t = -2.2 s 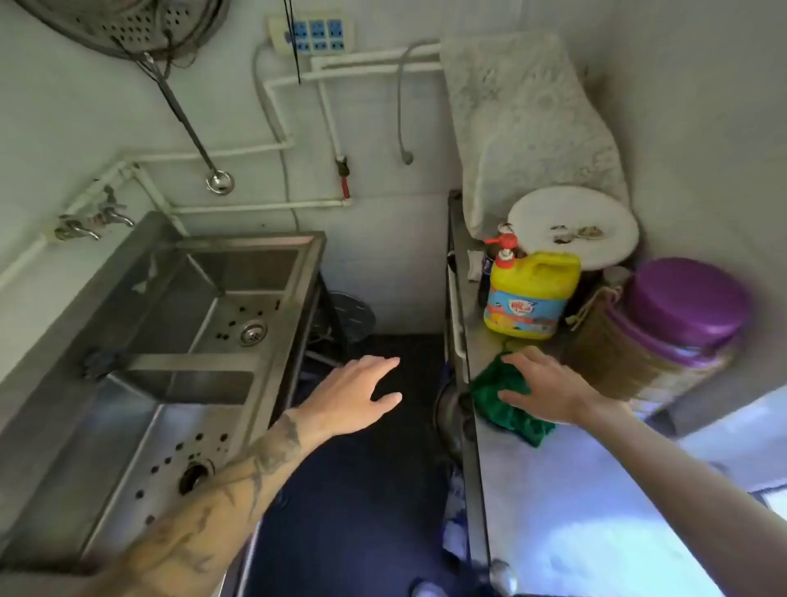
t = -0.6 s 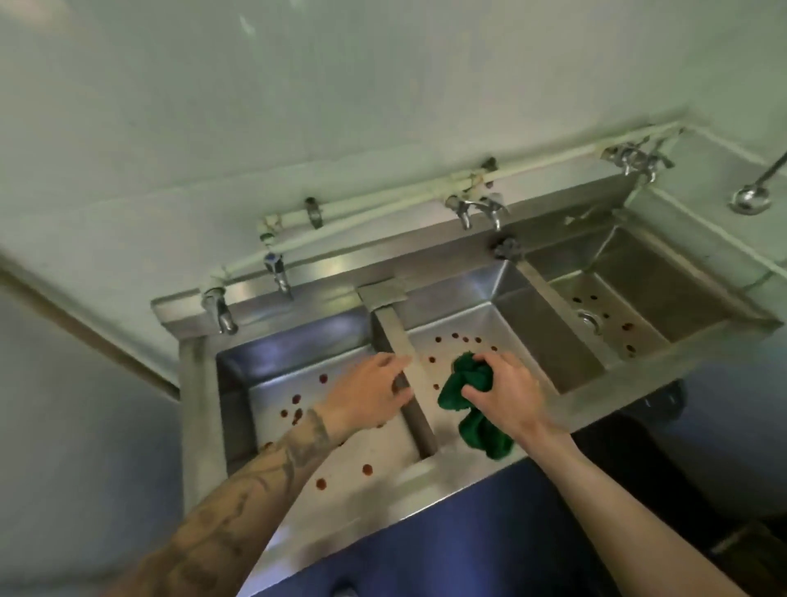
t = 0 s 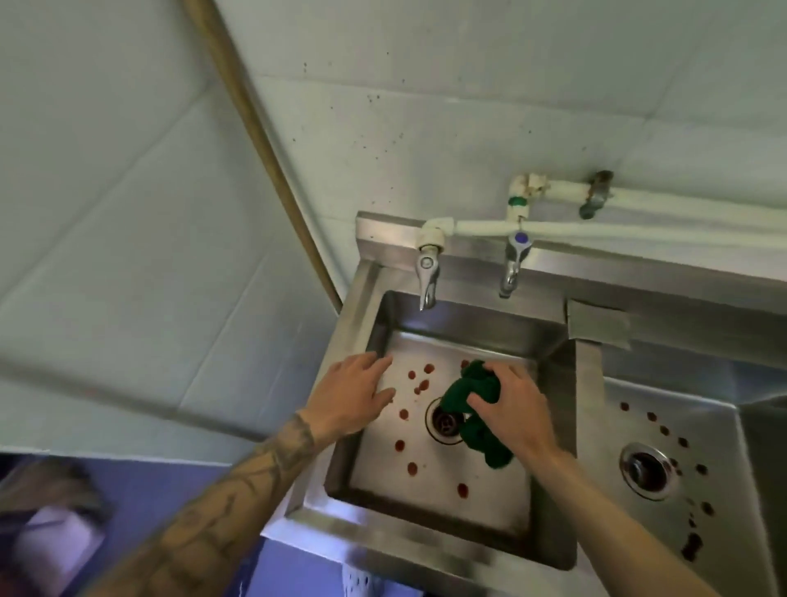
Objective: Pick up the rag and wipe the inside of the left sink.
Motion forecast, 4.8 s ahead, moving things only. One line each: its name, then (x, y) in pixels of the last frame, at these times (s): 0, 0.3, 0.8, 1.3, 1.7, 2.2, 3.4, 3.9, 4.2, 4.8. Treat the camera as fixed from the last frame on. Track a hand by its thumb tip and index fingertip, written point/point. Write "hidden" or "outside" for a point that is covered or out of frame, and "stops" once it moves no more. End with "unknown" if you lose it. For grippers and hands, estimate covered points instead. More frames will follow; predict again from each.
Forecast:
dark green rag: (477, 410) (436, 385) (403, 365) (410, 367) (420, 365) (407, 380) (413, 384) (413, 391) (402, 388) (407, 383)
left hand: (396, 389)/(392, 355) (375, 365)/(368, 342) (365, 373)/(363, 349) stops
right hand: (468, 394)/(480, 366) (427, 370)/(437, 349) (405, 354)/(415, 339) (393, 369)/(406, 353) (406, 363)/(419, 346) (390, 382)/(399, 371) (402, 388)/(405, 377) (405, 395)/(407, 383) (386, 392)/(392, 383) (396, 386)/(402, 377)

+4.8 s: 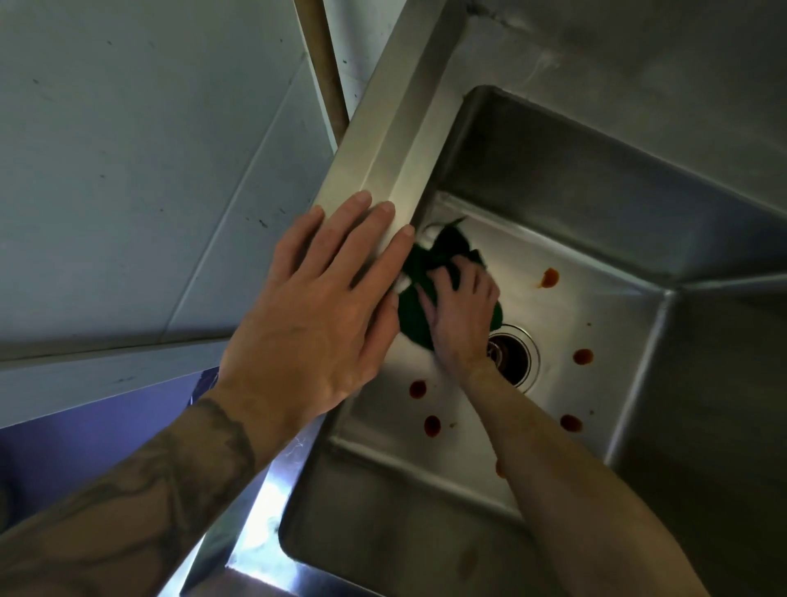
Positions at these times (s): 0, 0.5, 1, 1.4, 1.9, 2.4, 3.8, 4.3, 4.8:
dark green rag: (443, 288) (441, 296) (425, 328) (439, 315) (417, 351) (418, 376) (400, 376) (401, 371) (418, 360)
left hand: (389, 289)/(388, 225) (390, 288)/(389, 224) (387, 287)/(389, 223) (391, 288)/(390, 225) (389, 289)/(390, 225) (388, 287)/(390, 223) (390, 304)/(386, 237) (342, 420)/(334, 341) (342, 417)/(333, 339)
right hand: (424, 292)/(436, 278) (418, 299)/(434, 285) (399, 336)/(412, 318) (415, 318)/(431, 306) (409, 362)/(414, 339) (415, 390)/(412, 367) (393, 384)/(397, 364) (378, 380)/(385, 352) (401, 357)/(416, 341)

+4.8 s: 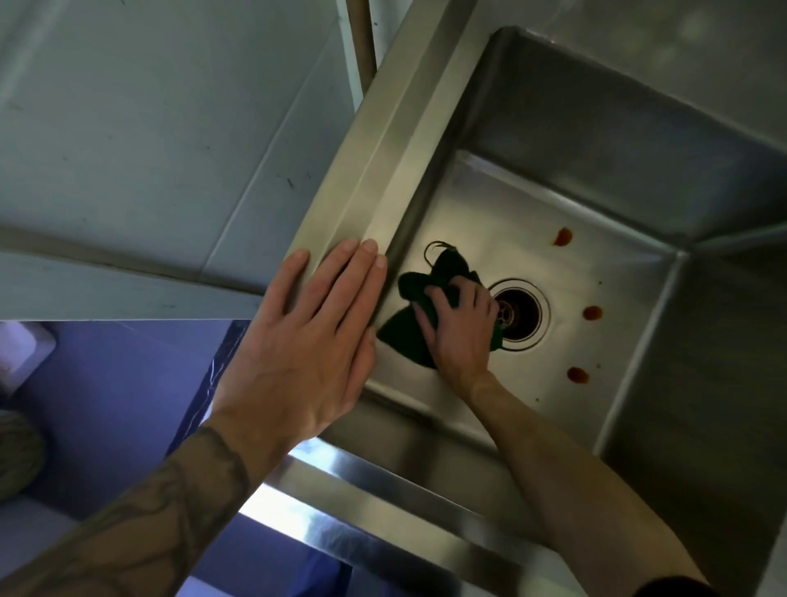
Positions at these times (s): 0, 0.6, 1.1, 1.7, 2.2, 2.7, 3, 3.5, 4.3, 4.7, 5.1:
dark green rag: (435, 310) (415, 371) (451, 382) (446, 333) (473, 351) (472, 373) (490, 384) (487, 383) (522, 403) (511, 391) (509, 401)
right hand: (420, 307)/(434, 293) (404, 390)/(401, 364) (443, 415)/(435, 386) (435, 340)/(441, 318) (462, 358)/(471, 334) (459, 378)/(470, 357) (471, 387)/(488, 368) (475, 362)/(492, 345) (507, 399)/(516, 379) (495, 386)/(506, 365) (493, 406)/(502, 382)

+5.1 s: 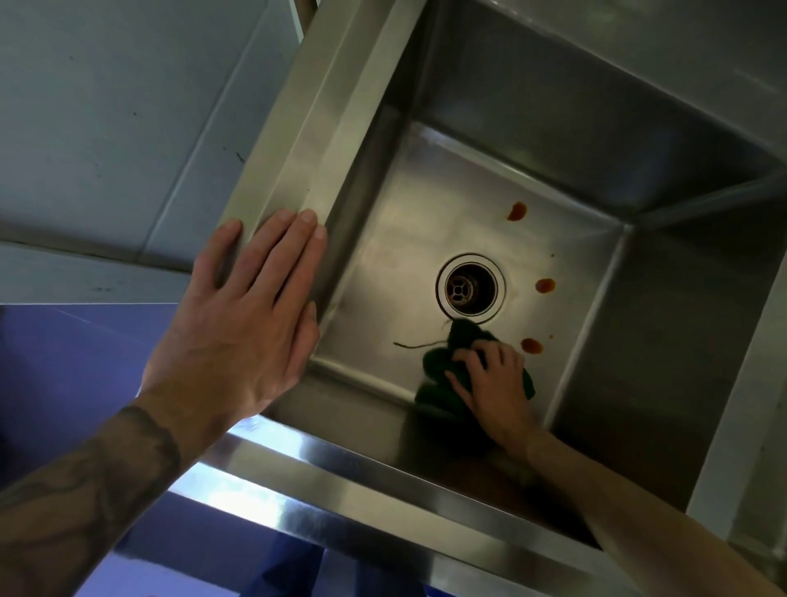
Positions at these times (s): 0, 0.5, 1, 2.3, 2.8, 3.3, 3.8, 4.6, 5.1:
dark green rag: (467, 374) (490, 359) (507, 333) (513, 329) (506, 350) (497, 355) (521, 326) (539, 303) (554, 281)
right hand: (452, 380)/(461, 356) (477, 352)/(488, 333) (505, 321)/(522, 313) (498, 319)/(526, 314) (492, 347)/(516, 337) (489, 362)/(511, 343) (514, 329)/(530, 313) (528, 300)/(548, 296) (552, 266)/(572, 278)

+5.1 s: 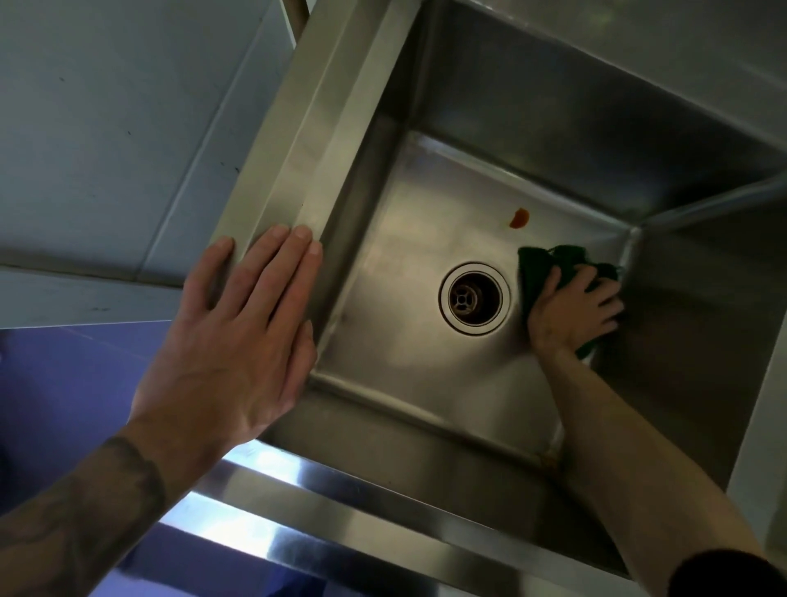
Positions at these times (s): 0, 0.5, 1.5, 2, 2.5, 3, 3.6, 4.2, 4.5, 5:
dark green rag: (561, 288) (532, 274) (550, 312) (568, 245) (532, 228) (481, 231) (455, 256) (470, 214) (419, 220) (469, 289)
right hand: (558, 273)/(579, 285) (523, 263)/(546, 261) (543, 311)/(569, 300) (575, 236)/(601, 245) (527, 213)/(552, 216) (469, 222)/(493, 215) (444, 260)/(460, 240) (463, 209)/(480, 189) (402, 227)/(413, 202) (458, 300)/(470, 278)

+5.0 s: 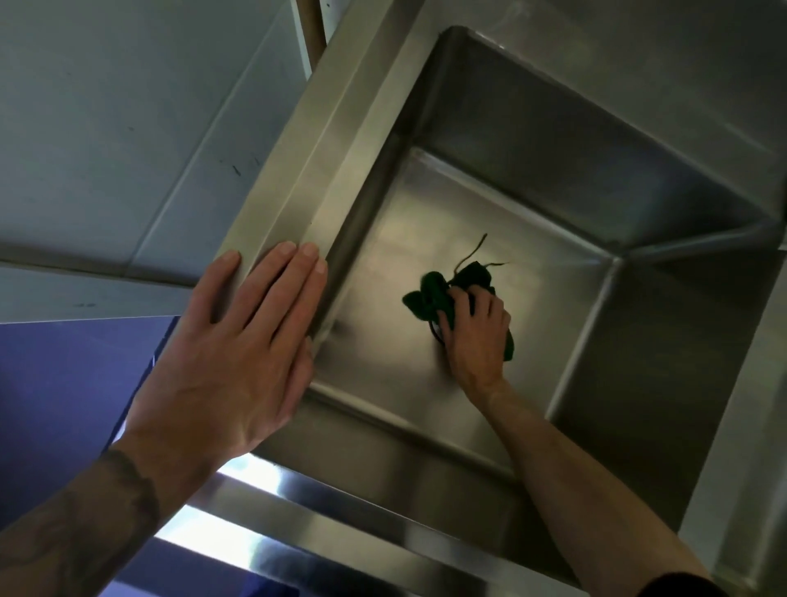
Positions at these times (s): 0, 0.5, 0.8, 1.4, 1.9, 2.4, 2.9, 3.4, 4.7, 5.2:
dark green rag: (457, 305) (459, 316) (437, 328) (428, 202) (409, 151) (403, 165) (403, 164) (391, 176) (379, 195) (367, 228)
left hand: (304, 330)/(305, 253) (303, 330)/(304, 253) (302, 331)/(301, 253) (305, 323)/(307, 258) (309, 264)/(309, 198) (308, 266)/(304, 201) (311, 263)/(306, 202) (309, 261)/(307, 202) (303, 268)/(302, 203) (301, 267)/(303, 204)
right hand: (446, 315)/(460, 294) (457, 318)/(473, 304) (448, 314)/(458, 300) (420, 183)/(443, 183) (421, 124)/(425, 122) (418, 123)/(419, 128) (414, 118)/(413, 122) (401, 137)/(404, 134) (383, 172)/(384, 167) (378, 195)/(379, 195)

